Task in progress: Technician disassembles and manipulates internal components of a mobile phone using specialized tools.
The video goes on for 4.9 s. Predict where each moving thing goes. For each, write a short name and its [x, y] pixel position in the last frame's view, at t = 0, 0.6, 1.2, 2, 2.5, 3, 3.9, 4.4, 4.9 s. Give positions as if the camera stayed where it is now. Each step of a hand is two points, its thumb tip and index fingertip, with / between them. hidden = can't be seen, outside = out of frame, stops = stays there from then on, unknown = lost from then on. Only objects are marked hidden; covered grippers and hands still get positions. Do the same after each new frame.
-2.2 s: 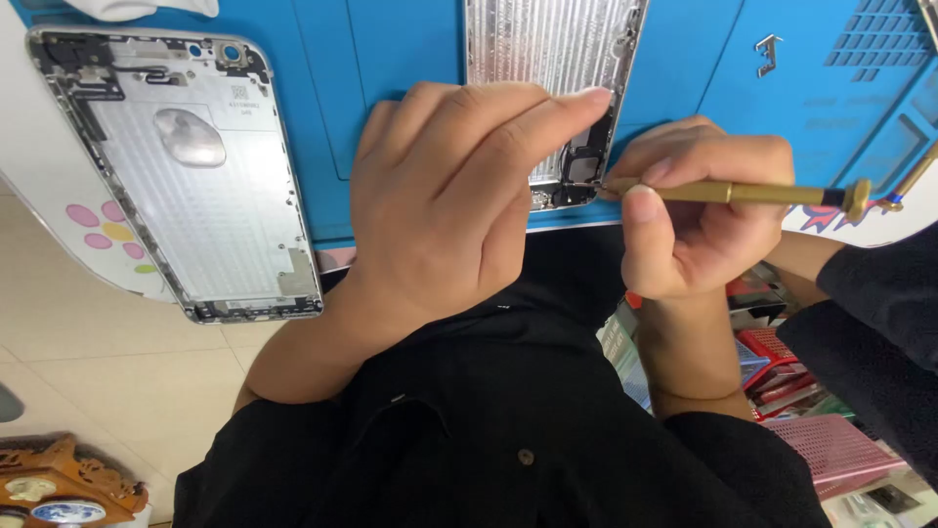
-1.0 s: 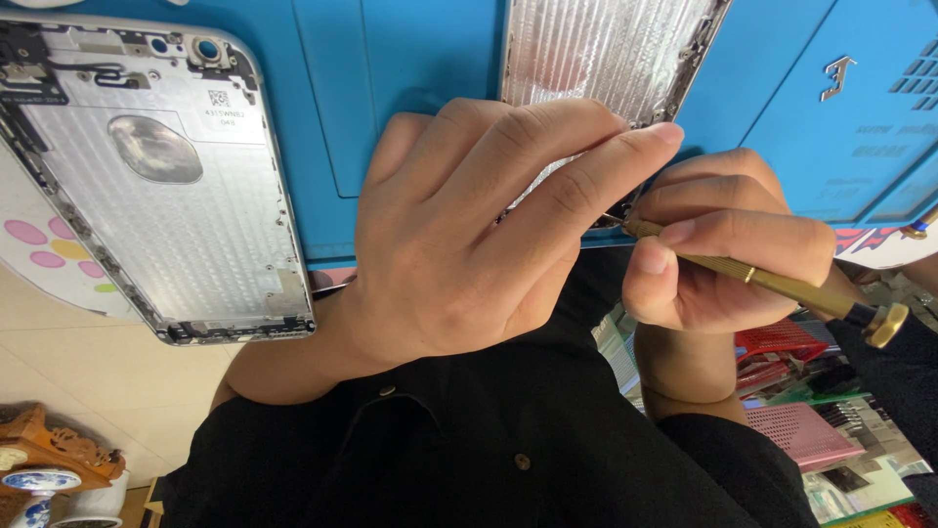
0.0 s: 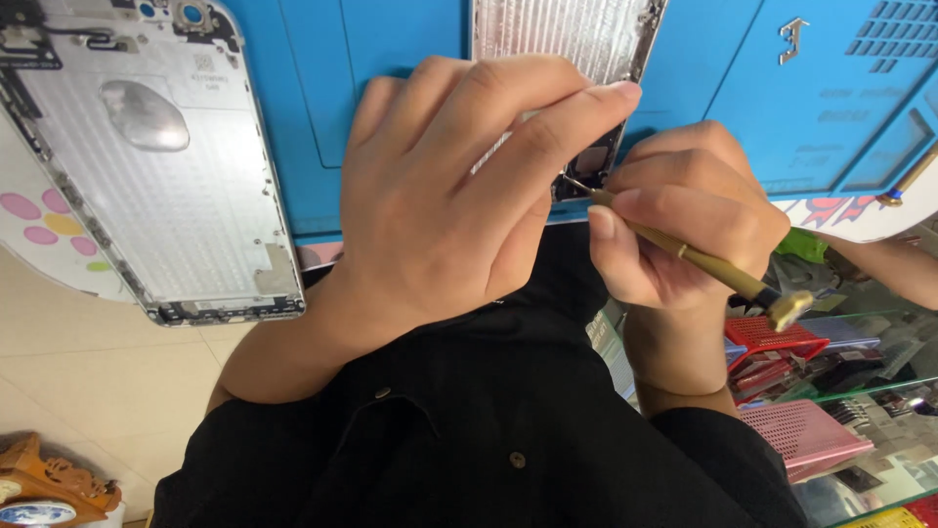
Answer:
gold precision screwdriver: [686, 252] [635, 229] hidden hidden hidden hidden [864, 333] [884, 134] [866, 119]
ribbed silver phone housing with black speaker module: [557, 44] [578, 85] outside [569, 78] [580, 100] [586, 125] [593, 148] [628, 78] [617, 35]
left hand: [531, 159]/[603, 98] [616, 240]/[637, 229] [593, 217]/[589, 202] [525, 188]/[605, 131] [539, 200]/[614, 139] [545, 223]/[598, 157] [542, 243]/[612, 168] [553, 185]/[645, 140] [527, 170]/[639, 117]
right hand: [581, 196]/[639, 191] [575, 181]/[637, 178] [648, 270]/[654, 279] [610, 202]/[666, 176] [587, 203]/[630, 143] [623, 188]/[649, 152] outside/[891, 355] [817, 167]/[850, 148] [597, 208]/[614, 186]

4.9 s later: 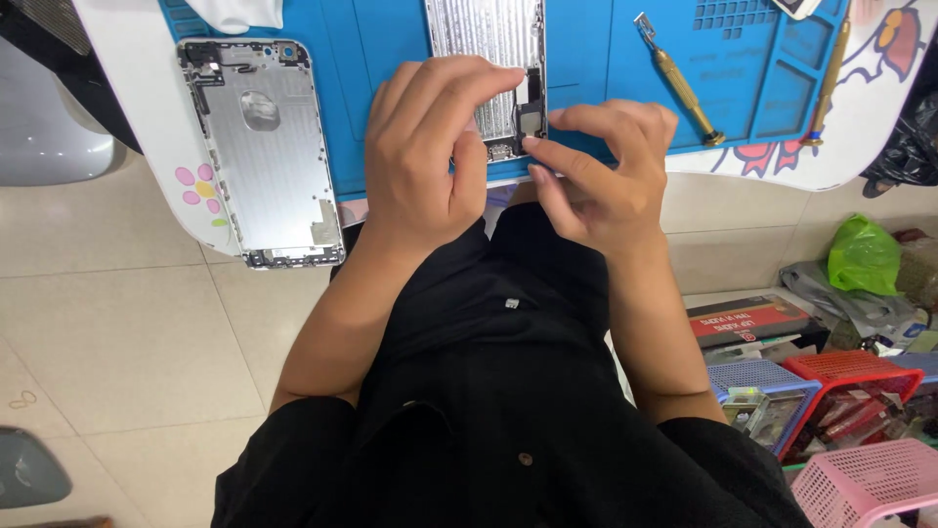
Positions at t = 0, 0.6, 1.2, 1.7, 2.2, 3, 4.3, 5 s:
ribbed silver phone housing with black speaker module: [488, 40] [481, 29] [481, 41] [501, 25] [490, 21] [492, 39] [490, 56] [491, 56]
left hand: [464, 125]/[509, 77] [473, 120]/[512, 75] [466, 129]/[514, 100] [469, 168]/[518, 108] [453, 171]/[516, 111] [463, 163]/[508, 107] [460, 164]/[506, 105] [457, 161]/[500, 106]
right hand: [533, 169]/[532, 143] [506, 188]/[515, 143] [553, 189]/[560, 155] unknown

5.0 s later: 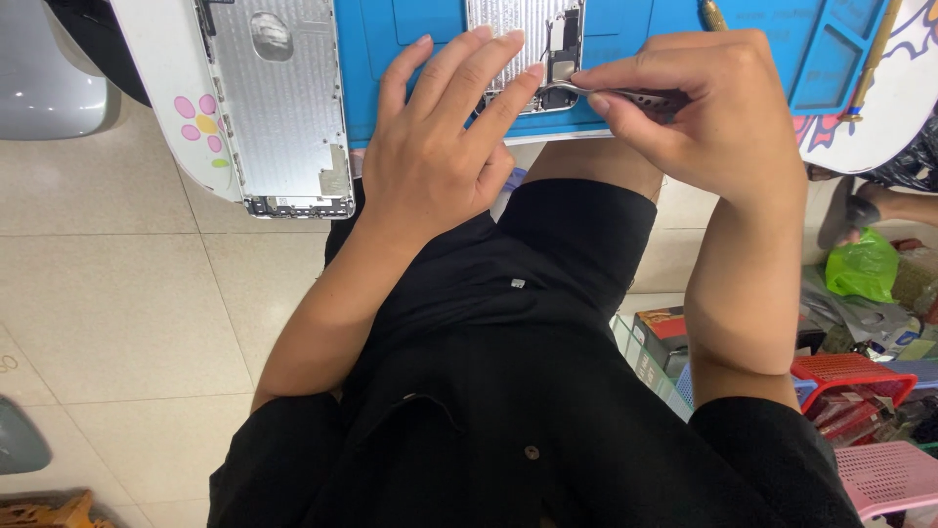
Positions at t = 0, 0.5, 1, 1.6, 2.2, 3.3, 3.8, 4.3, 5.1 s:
ribbed silver phone housing with black speaker module: [526, 15] [529, 21] [529, 25] [536, 26] [534, 29] [531, 34] [533, 34] [533, 36] [537, 41]
left hand: [481, 129]/[532, 70] [482, 126]/[530, 81] [493, 135]/[520, 104] [493, 119]/[525, 104] [504, 118]/[528, 102] [497, 122]/[528, 102] [499, 123]/[523, 107] [504, 123]/[525, 103] [504, 124]/[535, 109]

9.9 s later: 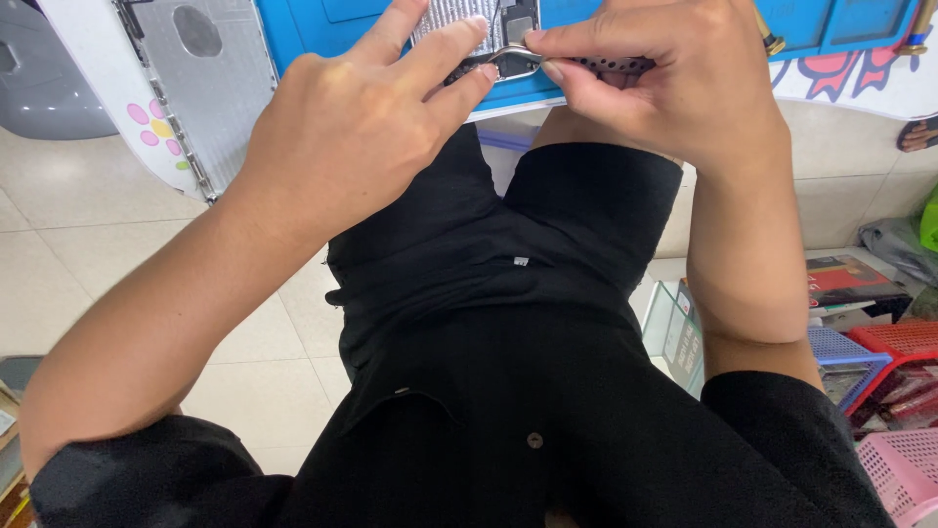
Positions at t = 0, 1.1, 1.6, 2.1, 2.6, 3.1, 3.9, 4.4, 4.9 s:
gold precision screwdriver: hidden [759, 25] [759, 25] [759, 25] [759, 25] outside outside outside outside
curved metal tweezers: [569, 62] [663, 81] [522, 271] [507, 251] [515, 237] [517, 210] [531, 108] outside hidden
ribbed silver phone housing with black speaker module: [475, 6] outside outside stops
left hand: [451, 95]/[481, 71] [446, 94]/[478, 55] [525, 299]/[497, 277] [500, 233]/[501, 224] [514, 227]/[516, 214] [516, 209]/[519, 194] [525, 215]/[525, 204] [515, 22]/outside outside
right hand: [571, 65]/[551, 46] [644, 84]/[644, 52] [523, 269]/[537, 244] [532, 232]/[531, 216] [709, 28]/outside outside [677, 15]/outside outside outside

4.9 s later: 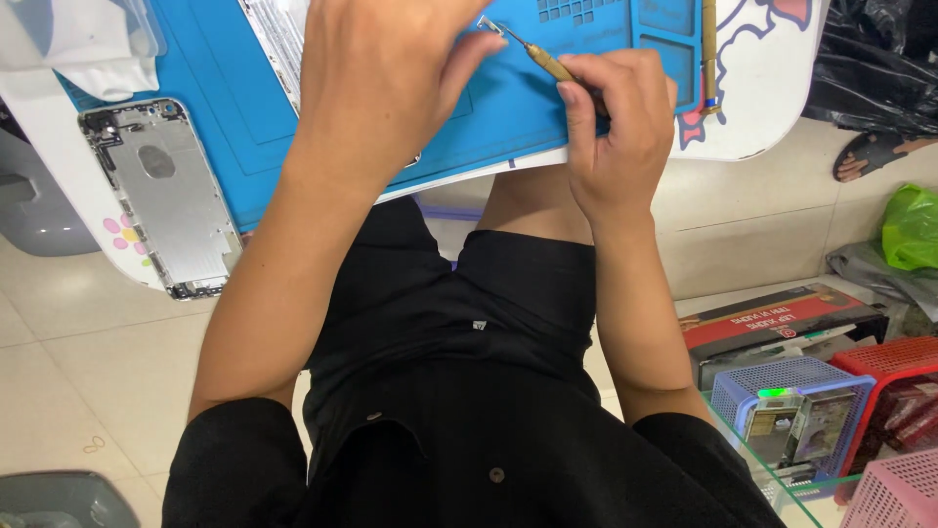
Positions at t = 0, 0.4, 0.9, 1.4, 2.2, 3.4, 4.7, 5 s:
gold precision screwdriver: [557, 69] [551, 75] [548, 80] [549, 84] [492, 25] [443, 150] [404, 226] [401, 198]
left hand: [483, 33]/outside [505, 57]/[482, 48] [459, 36]/[442, 26] [398, 53]/[398, 49] [396, 283]/[400, 261] [374, 255]/[362, 223] [375, 219]/[366, 217] [368, 212]/[351, 198]
right hand: [563, 77]/[570, 64] [556, 81]/[563, 68] [557, 81]/[563, 68] [558, 84]/[563, 72] [491, 28]/[503, 9] [471, 151]/[473, 149] [414, 221]/[410, 210] [421, 203]/[412, 191]

